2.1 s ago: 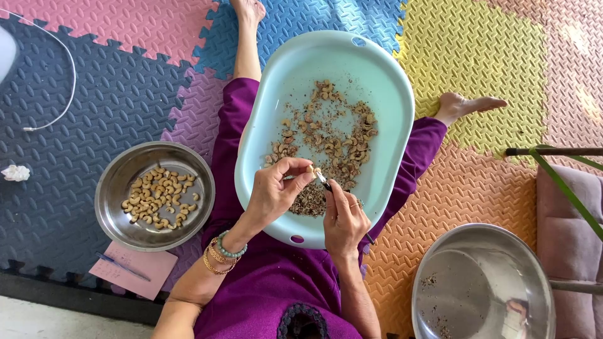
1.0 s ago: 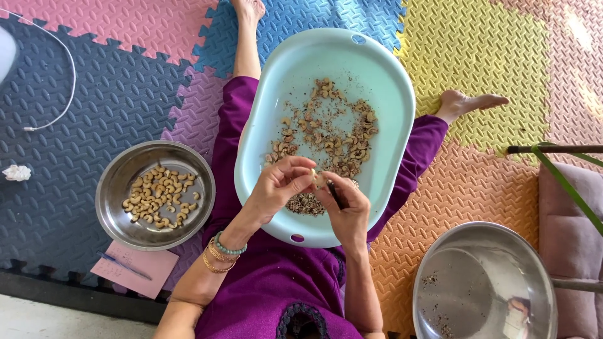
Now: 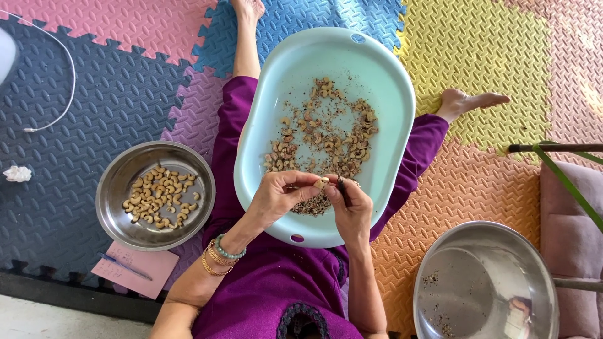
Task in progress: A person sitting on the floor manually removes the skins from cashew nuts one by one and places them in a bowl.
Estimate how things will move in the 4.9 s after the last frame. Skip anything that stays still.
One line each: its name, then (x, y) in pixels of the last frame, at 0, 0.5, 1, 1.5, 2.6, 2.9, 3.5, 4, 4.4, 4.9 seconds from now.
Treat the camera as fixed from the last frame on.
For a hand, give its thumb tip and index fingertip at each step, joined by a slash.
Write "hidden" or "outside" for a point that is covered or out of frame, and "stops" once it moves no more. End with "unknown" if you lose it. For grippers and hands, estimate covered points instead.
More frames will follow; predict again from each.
small black-handled knife: (341, 188) (334, 191) (330, 192) (328, 188) (336, 182) (333, 193) stops
right hand: (328, 187)/(326, 178) (338, 196)/(335, 182) (332, 197)/(329, 185) (330, 193)/(328, 182) (341, 189)/(339, 177) (336, 199)/(333, 188) (333, 199)/(329, 189) (337, 196)/(336, 183) (338, 198)/(330, 195) (339, 198)/(329, 193)

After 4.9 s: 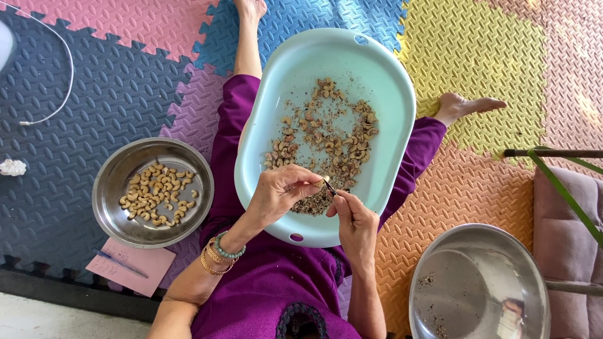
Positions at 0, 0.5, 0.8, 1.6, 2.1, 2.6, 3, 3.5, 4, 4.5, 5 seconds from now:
right hand: (338, 197)/(328, 193) (337, 200)/(328, 195) (339, 199)/(336, 189) (334, 198)/(331, 191) (337, 197)/(337, 188) (345, 198)/(338, 190) (339, 196)/(339, 185) (340, 203)/(340, 192) (341, 201)/(342, 191) (333, 194)/(334, 185) (343, 201)/(337, 191)

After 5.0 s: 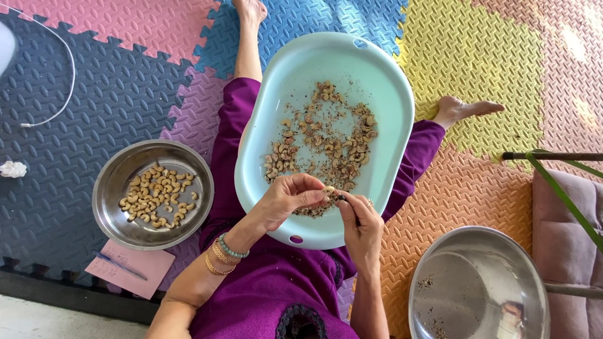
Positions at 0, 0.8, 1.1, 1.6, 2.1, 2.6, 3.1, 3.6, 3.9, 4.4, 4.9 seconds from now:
cashew nut: (328, 190) (324, 178) (322, 178) (322, 180) (321, 180) (325, 186) stops
left hand: (323, 193)/(324, 187) (319, 183)/(317, 178) (320, 184)/(316, 180) (319, 185)/(316, 180) (318, 184)/(314, 180) (318, 191)/(317, 184) (315, 186)/(317, 180) (314, 189)/(318, 180) stops

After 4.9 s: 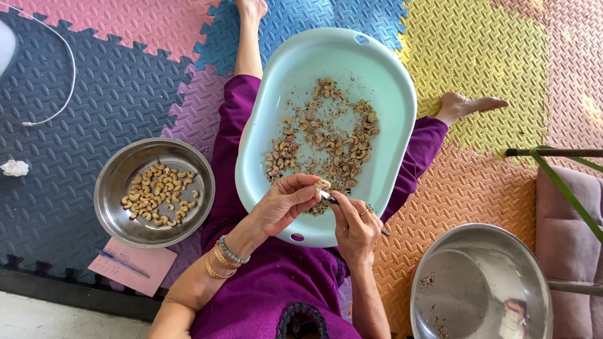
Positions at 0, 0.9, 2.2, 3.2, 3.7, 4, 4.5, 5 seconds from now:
small black-handled knife: (333, 201) (335, 196) (333, 199) (332, 197) (333, 195) (333, 193) (337, 188) (332, 194)

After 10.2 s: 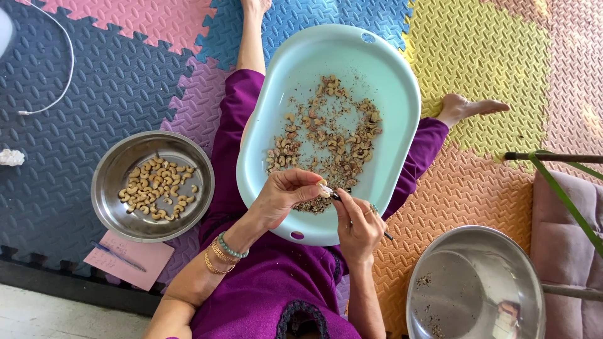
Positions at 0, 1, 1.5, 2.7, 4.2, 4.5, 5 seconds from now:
small black-handled knife: (335, 197) (335, 198) (336, 199) (333, 199) (353, 190) stops
cashew nut: (323, 188) (321, 191) (321, 190) (321, 192) (207, 191) hidden hidden
left hand: (318, 189)/(319, 177) (317, 194)/(316, 182) (314, 189)/(314, 180) (312, 187)/(317, 181) (202, 194)/(204, 185) (276, 155)/(282, 144) (322, 141)/(331, 133)
right hand: (339, 198)/(341, 191) (340, 202)/(340, 193) (337, 203)/(337, 197) (338, 203)/(330, 201) (355, 197)/(352, 192) stops

